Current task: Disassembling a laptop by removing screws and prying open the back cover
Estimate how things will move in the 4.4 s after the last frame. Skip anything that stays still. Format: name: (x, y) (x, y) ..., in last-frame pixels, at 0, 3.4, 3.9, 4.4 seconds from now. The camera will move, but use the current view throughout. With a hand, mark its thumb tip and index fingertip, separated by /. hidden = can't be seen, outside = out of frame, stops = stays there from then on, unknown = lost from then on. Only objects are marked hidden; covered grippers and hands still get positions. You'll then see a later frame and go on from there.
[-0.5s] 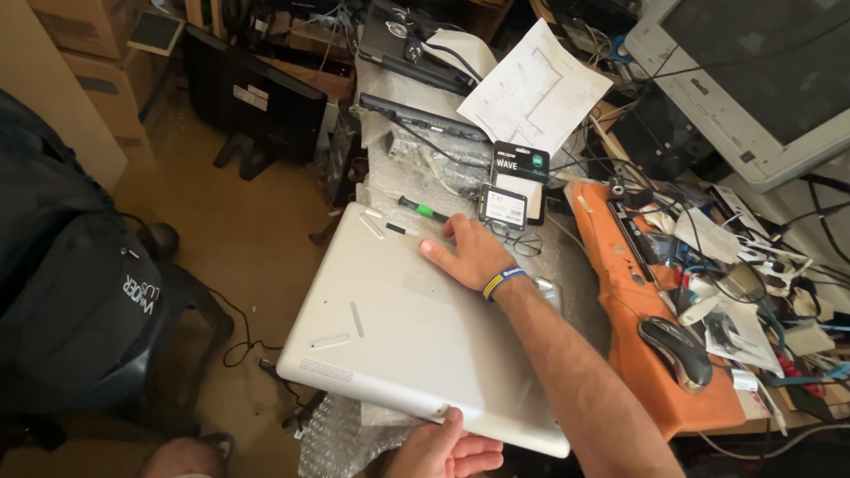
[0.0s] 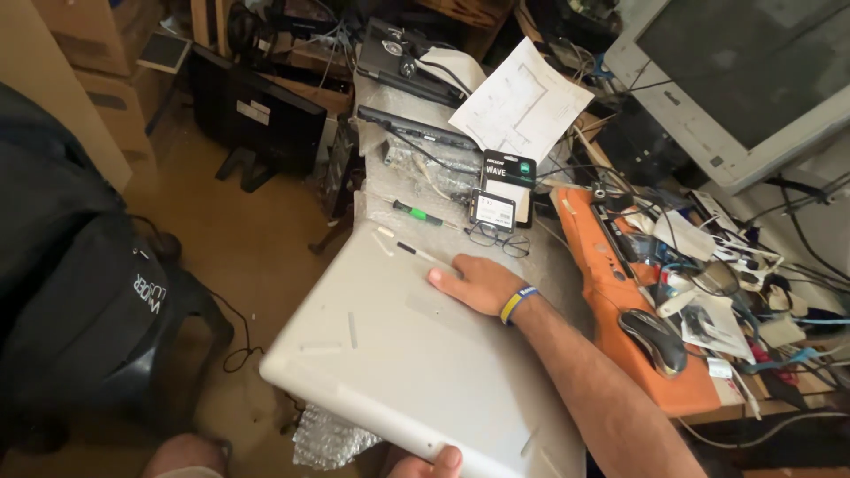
silver laptop: (432, 361) (451, 326) stops
black SSD with white label: (493, 211) (438, 86) (444, 91) (424, 93)
right hand: (432, 272)/(462, 286) (442, 98)/(451, 106) (450, 102)/(470, 106) (425, 210)/(426, 201)

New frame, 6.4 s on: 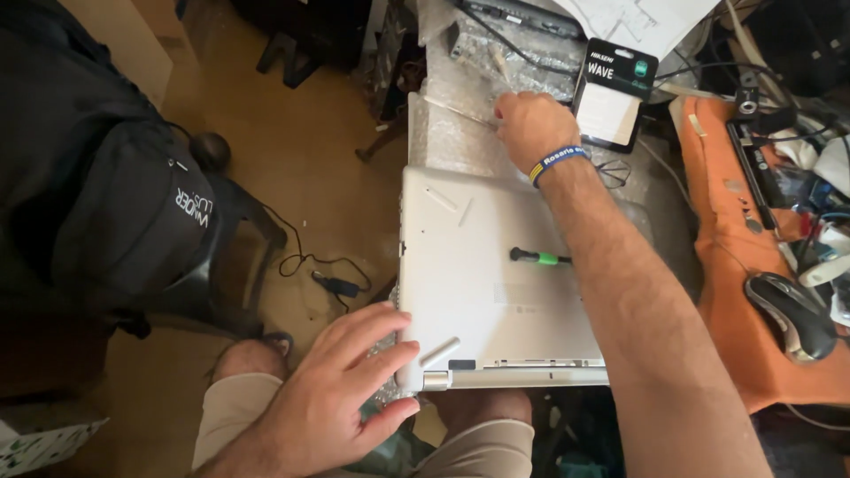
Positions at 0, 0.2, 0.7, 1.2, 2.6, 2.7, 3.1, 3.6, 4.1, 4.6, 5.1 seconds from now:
thin metal pry tool: hidden (483, 117) (532, 105) (575, 319) (555, 359) (556, 344) (556, 309) (549, 310) (568, 329) (559, 338) (553, 306)
left hand: (416, 399)/(413, 352) (428, 402)/(430, 355) (433, 414)/(431, 365) (420, 408)/(423, 370) (416, 387)/(417, 369) stops
right hand: (504, 131)/(505, 118) (512, 123)/(502, 114) (559, 116)/(537, 125) (518, 330)/(524, 329) (493, 344)/(493, 342) (499, 332)/(506, 340) (505, 313)/(518, 321) (505, 313)/(519, 322) (514, 326)/(525, 331) (501, 330)/(510, 336) (503, 312)/(515, 321)

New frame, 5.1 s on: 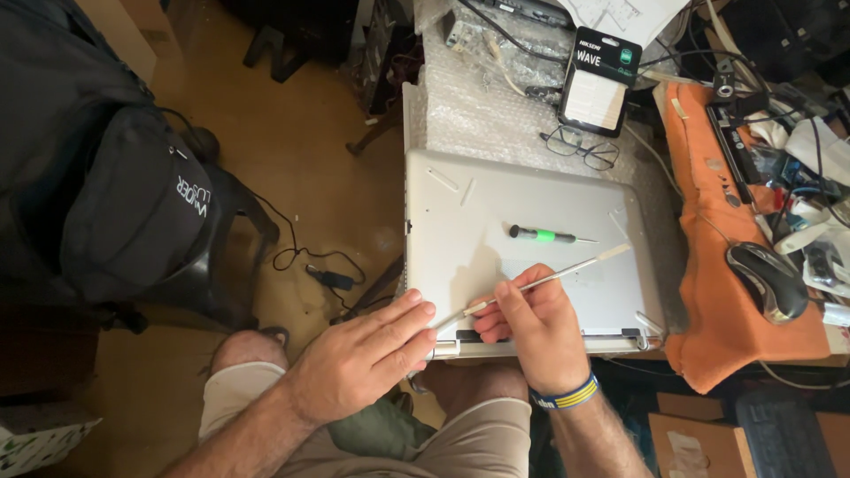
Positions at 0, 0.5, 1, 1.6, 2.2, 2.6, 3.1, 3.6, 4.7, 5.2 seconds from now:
thin metal pry tool: (549, 278) (554, 286) (554, 332) (553, 289) (560, 303) (555, 287) (571, 307) (565, 299) (594, 301) (589, 300)
gray rubber laptop foot strip: (449, 321) (449, 321) (449, 321) (449, 321) (449, 321) (449, 321) (449, 321) (456, 314) (432, 311) (437, 291)
left hand: (426, 353)/(428, 335) (425, 358)/(423, 331) (427, 355)/(422, 331) (427, 360)/(420, 333) (435, 371)/(448, 324) (433, 374)/(451, 327) (457, 375)/(454, 323) (449, 330)/(470, 312) (454, 322)/(450, 323) (442, 331)/(440, 334)
right hand: (501, 285)/(513, 293) (507, 285)/(519, 294) (496, 314)/(494, 310) (507, 288)/(520, 293) (500, 290)/(507, 297) (500, 281)/(501, 286) (512, 293)/(516, 297) (508, 288)/(510, 294) (540, 285)/(539, 288) (538, 287)/(538, 289)

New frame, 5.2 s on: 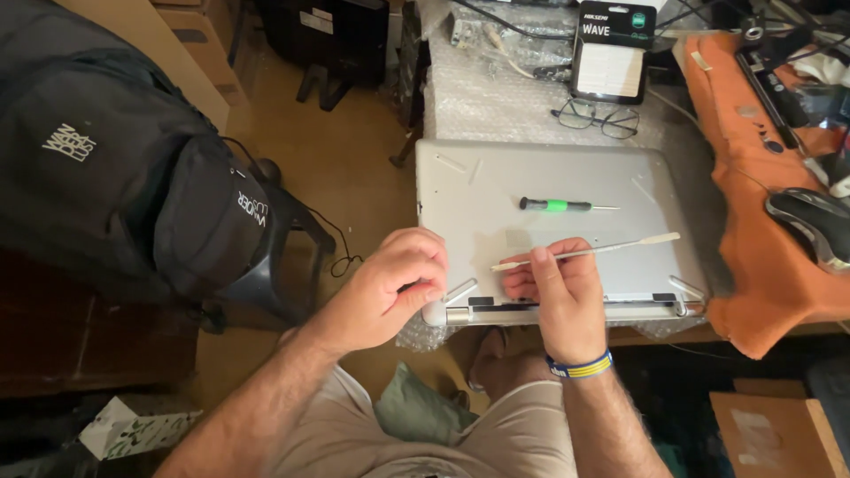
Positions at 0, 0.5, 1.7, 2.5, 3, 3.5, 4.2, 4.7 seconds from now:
green and black screwdriver: (559, 206) (559, 206) (559, 206) (559, 206) (556, 214) (484, 272) (471, 272) (466, 275)
thin metal pry tool: (586, 251) (582, 251) (579, 140) (497, 127) stops
gray rubber laptop foot strip: (443, 258) (446, 239) (446, 255) (451, 248) (447, 259) hidden hidden hidden
left hand: (443, 289)/(441, 292) (466, 253)/(458, 248) (448, 270)/(469, 247) (449, 309)/(456, 254) (392, 275)/(423, 248) (463, 296)/(468, 278) (460, 299)/(462, 279) (468, 301)/(450, 284)
right hand: (544, 249)/(546, 253) (552, 251)/(553, 255) (593, 162)/(597, 145) (522, 166)/(531, 157) (535, 223)/(524, 198) (487, 271)/(492, 242) (474, 272)/(490, 245) (459, 277)/(482, 264)

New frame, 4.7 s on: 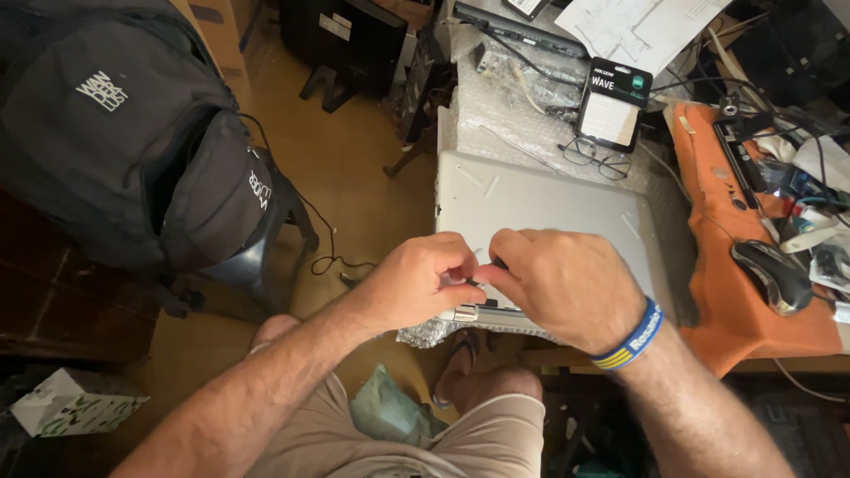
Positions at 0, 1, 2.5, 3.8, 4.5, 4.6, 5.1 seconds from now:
left hand: (484, 297)/(468, 280) (484, 300)/(469, 288) (454, 264)/(476, 271) (442, 289)/(461, 296) (478, 291)/(492, 282) (490, 295)/(471, 285) (497, 304)/(478, 278)
right hand: (486, 272)/(506, 263) (482, 299)/(484, 260) (508, 283)/(498, 274) (510, 281)/(486, 282) (497, 290)/(481, 276) (469, 297)/(513, 264) (489, 286)/(473, 266)

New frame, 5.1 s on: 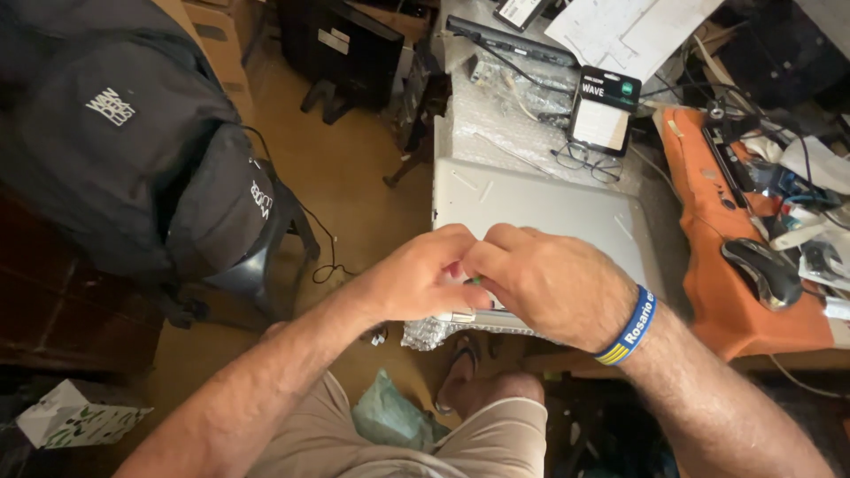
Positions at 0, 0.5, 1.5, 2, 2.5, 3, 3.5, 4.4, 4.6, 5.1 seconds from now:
green and black screwdriver: (478, 279) (477, 278) (619, 355) (632, 347) (645, 337) (507, 292) (427, 234) (539, 253) stops
thin metal pry tool: (513, 154) (513, 154) (513, 154) (513, 154) (513, 154) (513, 154) (513, 154) (513, 154) (520, 165) (546, 147)
left hand: (491, 302)/(473, 278) (444, 293)/(442, 297) (523, 129)/(525, 140) (512, 120)/(508, 129) (552, 145)/(536, 152) (480, 302)/(478, 296) (407, 256)/(407, 251) (528, 196)/(517, 193) (503, 166)/(508, 155) (525, 148)/(518, 145)
right hand: (483, 285)/(467, 267) (492, 277)/(496, 268) (641, 371)/(650, 354) unknown

